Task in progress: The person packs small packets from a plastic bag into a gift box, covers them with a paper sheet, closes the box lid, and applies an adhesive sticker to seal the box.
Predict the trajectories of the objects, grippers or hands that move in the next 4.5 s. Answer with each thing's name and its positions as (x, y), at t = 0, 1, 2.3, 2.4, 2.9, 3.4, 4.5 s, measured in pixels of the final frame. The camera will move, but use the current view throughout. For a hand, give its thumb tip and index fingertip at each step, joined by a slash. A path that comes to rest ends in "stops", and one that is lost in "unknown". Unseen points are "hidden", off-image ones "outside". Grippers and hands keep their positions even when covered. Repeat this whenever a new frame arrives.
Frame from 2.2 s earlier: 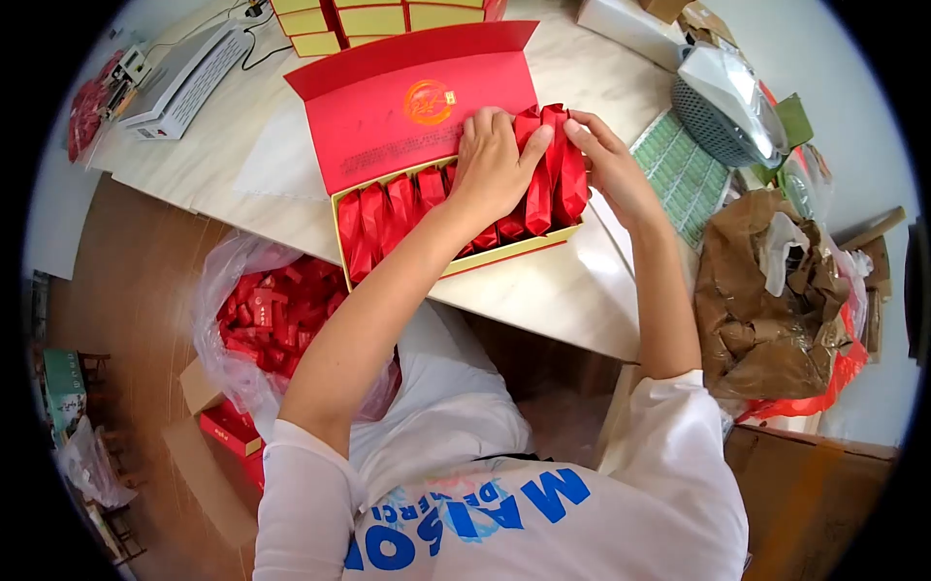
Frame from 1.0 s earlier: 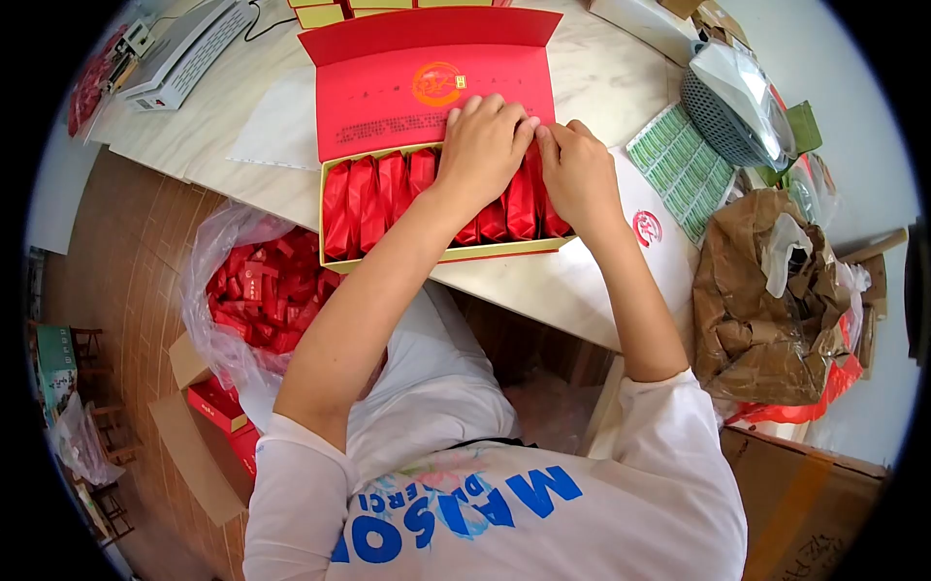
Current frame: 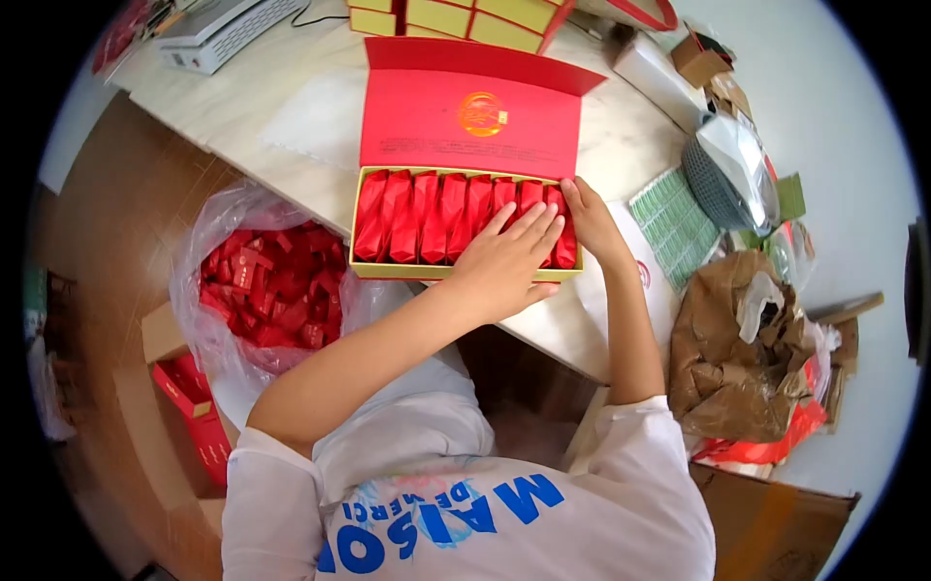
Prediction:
bunch of red foil packets: hidden hidden (252, 278) (244, 303) (319, 347) (330, 365) (611, 290)
left hand: (557, 287)/(558, 218) (231, 408)/(233, 398) (236, 346)/(254, 339) (240, 322)/(262, 312) (247, 319)/(269, 304) (291, 341)/(312, 296) (561, 217)/(579, 220)
right hand: (565, 181)/(552, 185) (297, 311)/(289, 293) (261, 277)/(259, 269) (256, 317)/(240, 305) (320, 320)/(318, 316) (335, 313)/(349, 310) (632, 261)/(647, 240)

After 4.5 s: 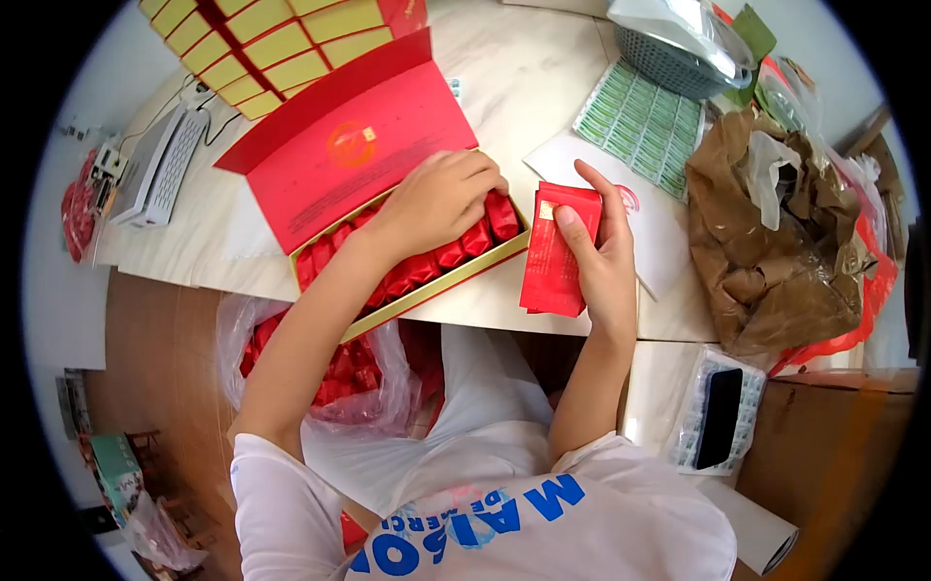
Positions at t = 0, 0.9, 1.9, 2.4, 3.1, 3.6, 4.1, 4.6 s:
red gift box with hinged lid: (393, 225) (389, 231) (388, 227) (393, 227) (396, 237) (400, 238) (402, 239) (408, 239)
bunch of red foil packets: (560, 250) (514, 250) (562, 230) (565, 233) (534, 267) (532, 259) (528, 257) (523, 253)
left hand: (474, 196)/(495, 188) (290, 277)/(305, 271) (414, 313)/(383, 284) (427, 280)/(416, 261) (477, 197)/(501, 182) (481, 190)/(483, 184) (483, 184)/(480, 181) (475, 196)/(458, 205)
right hand: (564, 206)/(581, 168) (515, 205)/(507, 182) (517, 202)/(507, 186) (520, 203)/(507, 185) (515, 204)/(513, 187) (506, 180)/(509, 181) (500, 165)/(504, 168) (501, 168)/(502, 171)

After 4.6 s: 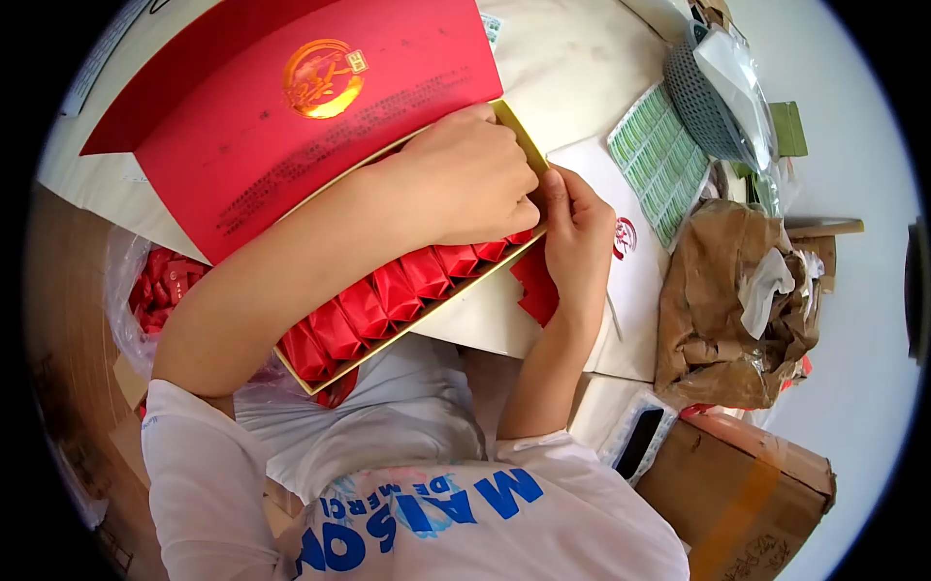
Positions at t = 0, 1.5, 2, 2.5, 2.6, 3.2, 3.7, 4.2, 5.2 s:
red gift box with hinged lid: (386, 211) (397, 196) (390, 201) (378, 204) (374, 204) (380, 217) (367, 217) (372, 223) (371, 227)
bunch of red foil packets: (535, 280) (620, 132) (522, 123) (542, 189) (541, 191) (523, 195) (530, 168) (523, 169) (514, 175)
left hand: (510, 198)/(478, 197) (508, 181)/(501, 182) (504, 177)/(480, 177) (511, 168)/(479, 164) (503, 163)/(471, 160) (492, 123)/(454, 127) (497, 189)/(473, 184) (513, 194)/(467, 193) (505, 223)/(468, 213)
right hand: (549, 172)/(538, 170) (610, 139)/(745, 75) (524, 119)/(535, 38) (515, 97)/(518, 102) (508, 98)/(514, 104) (501, 86)/(505, 59) (552, 162)/(555, 122) (538, 181)/(533, 134) (532, 184)/(524, 136)

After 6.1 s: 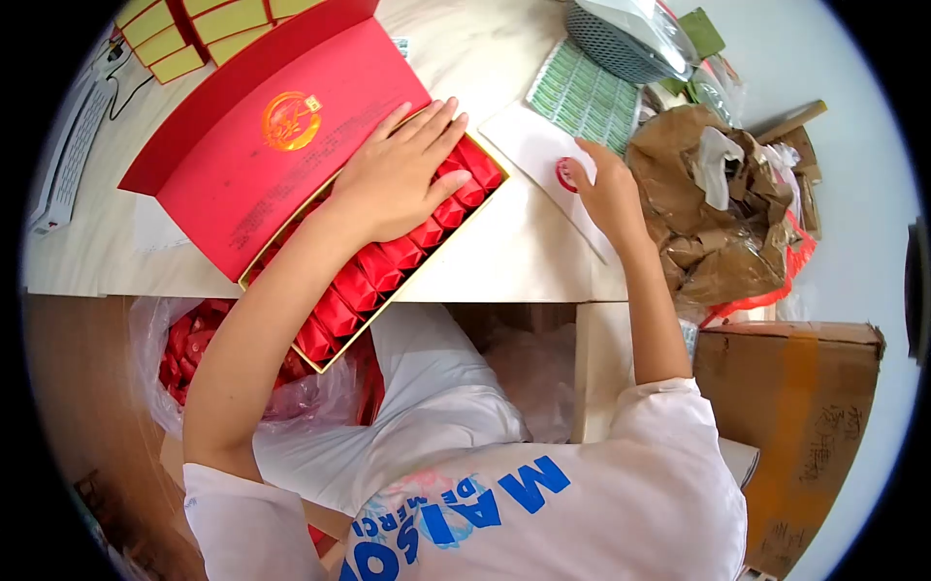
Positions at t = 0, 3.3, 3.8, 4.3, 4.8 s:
red gift box with hinged lid: (356, 211) hidden (318, 219) (325, 224) (326, 213)
translucent paper sheet with red logo: (564, 174) hidden (332, 241) (335, 256) (343, 241)

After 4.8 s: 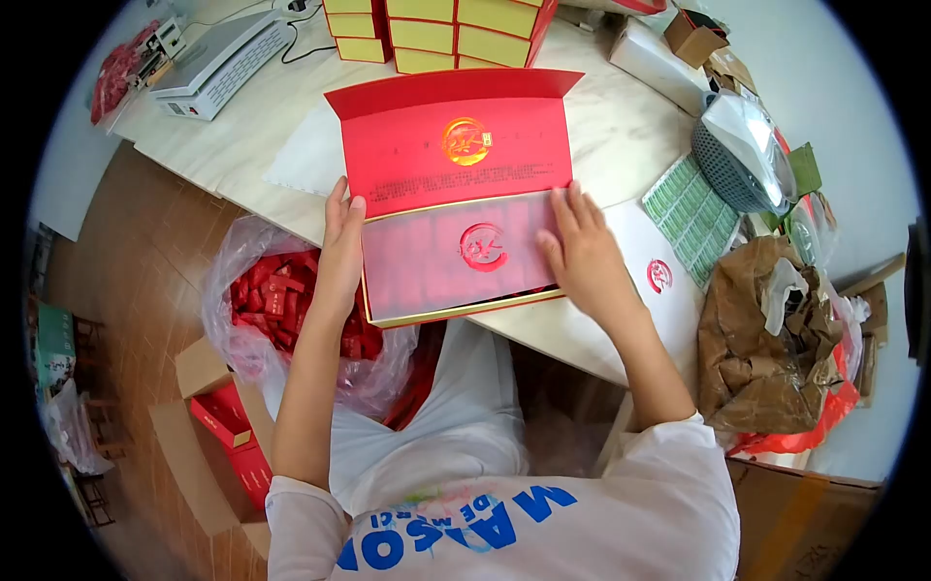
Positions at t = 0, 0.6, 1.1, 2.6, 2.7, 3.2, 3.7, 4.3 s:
red gift box with hinged lid: (463, 225) (478, 256) stops
white sheet of QR stickers: hidden (499, 133) (499, 133) (472, 73) (467, 83) (454, 112) (450, 126) (449, 123)
left hand: (359, 196)/(350, 178) (420, 241)/(431, 208) (460, 312)/(474, 247) (415, 116)/(398, 121) (421, 104)/(421, 111) (440, 114)/(448, 115) (429, 106)/(449, 123) (419, 98)/(442, 120)
right hand: (544, 234)/(563, 192) (696, 166)/(678, 152) (571, 203)/(569, 186) (529, 85)/(529, 65) (520, 93)/(518, 73) (481, 134)/(477, 97) (463, 150)/(467, 122) (451, 173)/(468, 148)

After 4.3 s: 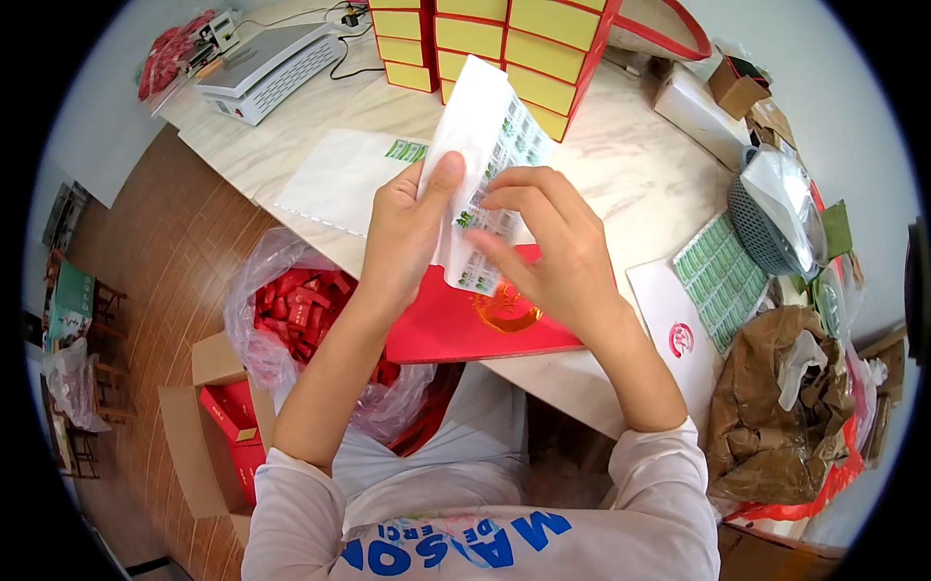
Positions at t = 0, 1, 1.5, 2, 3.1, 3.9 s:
red gift box with hinged lid: (492, 306) (492, 306) (492, 306) (492, 306) (497, 328) (500, 329)
white sheet of QR stickers: (484, 174) (419, 196) stops
small QR code sticker: (480, 221) (539, 181) (442, 246) (457, 247) (415, 319) (414, 321)
left hand: (454, 151)/(478, 172) (392, 181)/(381, 174) (420, 234)/(449, 238) (398, 244)/(407, 218) (391, 322)/(410, 309) (390, 323)/(410, 310)
right hand: (480, 233)/(499, 211) (554, 190)/(566, 190) (460, 272)/(473, 251) (474, 247)/(474, 238) (425, 307)/(412, 276) (427, 313)/(411, 280)

